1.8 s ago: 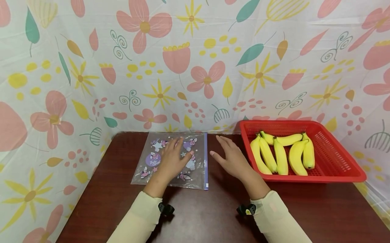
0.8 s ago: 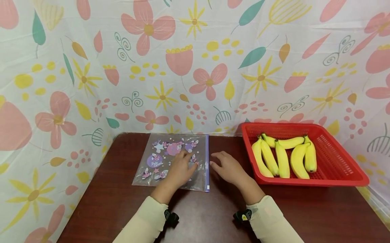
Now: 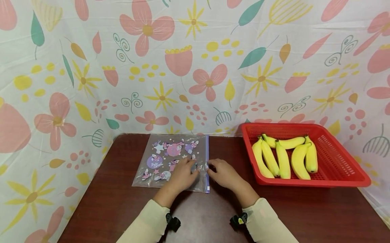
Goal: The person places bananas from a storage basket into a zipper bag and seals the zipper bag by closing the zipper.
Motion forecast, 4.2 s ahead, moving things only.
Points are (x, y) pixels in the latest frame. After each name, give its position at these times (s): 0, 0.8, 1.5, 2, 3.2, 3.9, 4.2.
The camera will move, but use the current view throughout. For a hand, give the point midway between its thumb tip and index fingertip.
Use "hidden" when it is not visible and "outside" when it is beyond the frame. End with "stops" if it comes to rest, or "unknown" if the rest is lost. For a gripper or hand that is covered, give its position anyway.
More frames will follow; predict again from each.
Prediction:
left hand: (204, 165) (204, 165) (204, 159) (205, 161) (198, 157) (194, 154) (194, 155)
right hand: (213, 166) (210, 166) (206, 165) (204, 167) (206, 171) (207, 174) (207, 174)

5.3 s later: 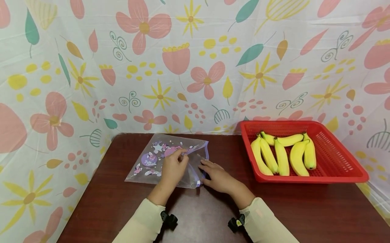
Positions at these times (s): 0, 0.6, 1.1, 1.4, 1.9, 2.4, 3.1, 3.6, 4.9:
right hand: (207, 173) (207, 168) (209, 164) (211, 161) (218, 155) (230, 148) (249, 144) (258, 145) (264, 150)

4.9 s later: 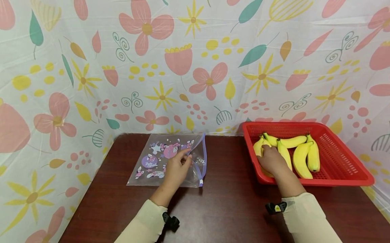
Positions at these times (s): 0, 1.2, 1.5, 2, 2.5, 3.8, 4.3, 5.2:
yellow banana: (259, 154) (258, 154) (258, 154) (258, 151) (258, 145) (253, 133) (244, 133) (229, 144)
right hand: (266, 152) (267, 154) (267, 154) (267, 151) (268, 145) (264, 134) (255, 135) (238, 146)

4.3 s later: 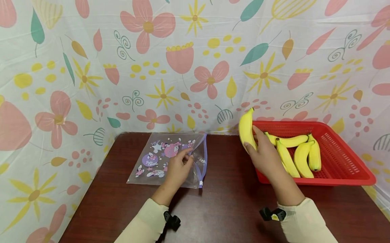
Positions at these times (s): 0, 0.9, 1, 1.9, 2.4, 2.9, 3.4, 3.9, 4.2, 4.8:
yellow banana: (246, 132) (230, 144) (227, 145) (216, 156) (212, 159) (208, 161) (204, 161) (201, 161) (200, 160) (197, 160)
right hand: (256, 134) (239, 145) (237, 146) (226, 158) (222, 162) (219, 164) (214, 163) (210, 161) (209, 161) (206, 163)

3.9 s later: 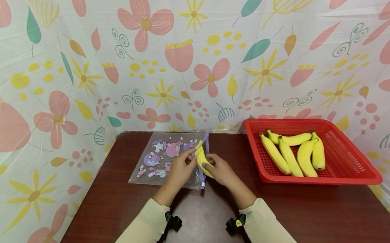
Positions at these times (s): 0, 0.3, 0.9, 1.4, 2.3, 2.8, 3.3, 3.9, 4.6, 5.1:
yellow banana: (202, 160) (200, 159) (198, 159) (195, 161) (192, 162) stops
right hand: (211, 160) (210, 160) (207, 162) (206, 164) (205, 161) (205, 161) (206, 160) (208, 160) (216, 154) (229, 148)

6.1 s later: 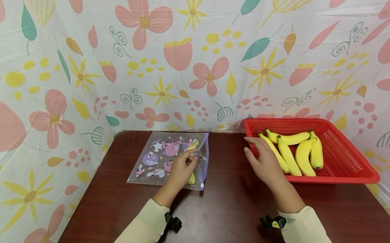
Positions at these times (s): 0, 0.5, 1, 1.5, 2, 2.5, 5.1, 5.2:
yellow banana: (275, 154) (275, 154) (275, 154) (275, 154) (264, 145) (265, 145) hidden hidden
right hand: (251, 144) (261, 142) (264, 141) (267, 141) (270, 146) (272, 150) unknown

